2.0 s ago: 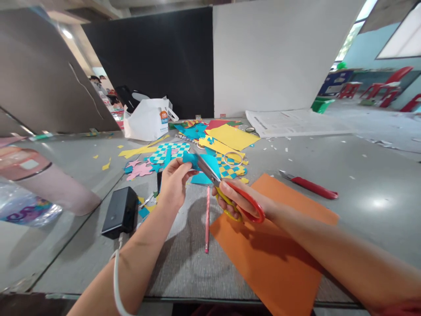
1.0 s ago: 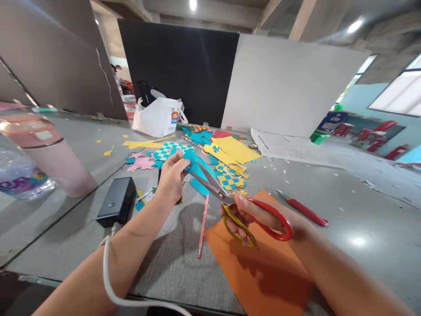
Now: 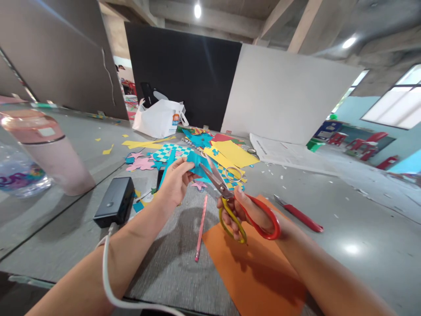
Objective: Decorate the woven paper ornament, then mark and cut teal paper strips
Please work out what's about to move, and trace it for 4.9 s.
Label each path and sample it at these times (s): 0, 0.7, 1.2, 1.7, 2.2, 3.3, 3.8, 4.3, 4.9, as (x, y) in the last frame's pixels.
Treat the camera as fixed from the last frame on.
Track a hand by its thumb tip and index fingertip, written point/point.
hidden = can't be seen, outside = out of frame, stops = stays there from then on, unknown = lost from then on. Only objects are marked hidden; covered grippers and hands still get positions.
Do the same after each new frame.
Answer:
red and yellow handled scissors: (228, 196) (224, 195) (224, 195) (225, 195) (228, 184) (237, 179) stops
small teal paper piece: (194, 159) (195, 163) (196, 164) (197, 164) (202, 169) (222, 186) (225, 186) (225, 186) (218, 178)
wide notched teal paper strip: (205, 173) (207, 163) (208, 163) (207, 164) (205, 183) (218, 211) (218, 206) (216, 206) (215, 209)
left hand: (197, 164)/(190, 166) (199, 166)/(191, 170) (200, 168)/(191, 173) (201, 168)/(191, 173) (206, 174)/(204, 174) (224, 195)/(214, 198) (221, 193)/(217, 193) (223, 191)/(219, 193) (219, 184)/(213, 187)
right hand: (235, 186)/(223, 218) (223, 191)/(218, 208) (225, 189)/(219, 206) (225, 190)/(220, 207) (230, 183)/(224, 197) (223, 191)/(227, 183) (221, 190)/(227, 185) (222, 191)/(226, 188) (227, 180)/(230, 190)

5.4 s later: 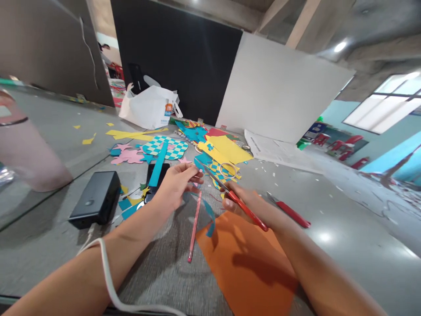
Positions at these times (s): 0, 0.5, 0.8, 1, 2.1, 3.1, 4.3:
wide notched teal paper strip: (209, 213) (204, 216) (202, 217) (201, 216) (199, 216) (183, 230) (183, 230)
left hand: (204, 167)/(198, 171) (206, 174)/(201, 176) stops

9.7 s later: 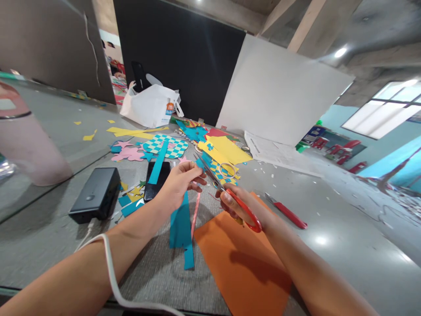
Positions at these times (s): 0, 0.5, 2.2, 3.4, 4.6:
red and yellow handled scissors: (223, 189) hidden hidden (233, 198) (231, 200)
small teal paper piece: (199, 163) (198, 160) (211, 175) (204, 167) (205, 165)
left hand: (208, 170)/(197, 173) (203, 167)/(194, 169) (213, 178)/(203, 182) (206, 171)/(196, 172) (208, 169)/(198, 171)

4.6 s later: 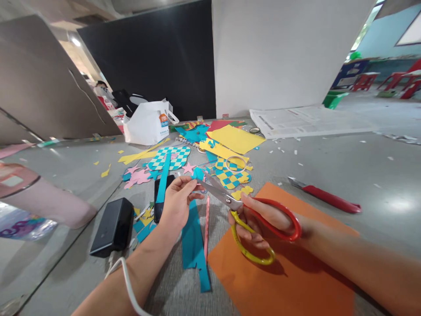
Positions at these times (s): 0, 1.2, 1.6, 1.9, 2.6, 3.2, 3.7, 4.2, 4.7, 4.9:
left hand: (201, 179)/(193, 182) (202, 180)/(196, 183) (204, 181)/(197, 184) stops
right hand: (239, 193)/(239, 231) (237, 198)/(233, 231) (238, 196)/(228, 229) (234, 199)/(231, 230) (237, 199)/(229, 229) (237, 198)/(230, 229) (238, 199)/(229, 228) (238, 199)/(231, 226) (235, 202)/(233, 226) (234, 204)/(233, 226)

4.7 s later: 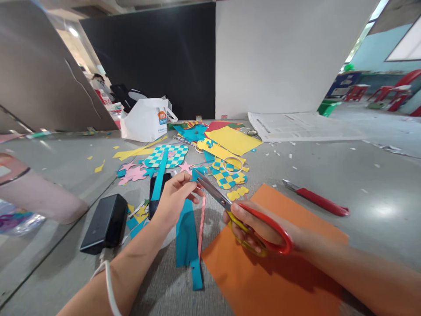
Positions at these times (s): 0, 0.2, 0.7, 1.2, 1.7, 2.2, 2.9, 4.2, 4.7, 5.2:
right hand: (231, 201)/(228, 225) (230, 203)/(228, 225) (229, 205)/(232, 225) (227, 206)/(236, 225) (226, 210)/(240, 225) (224, 212)/(239, 225) (227, 209)/(239, 228) (224, 210)/(236, 228) (225, 211)/(237, 230) (223, 215)/(236, 230)

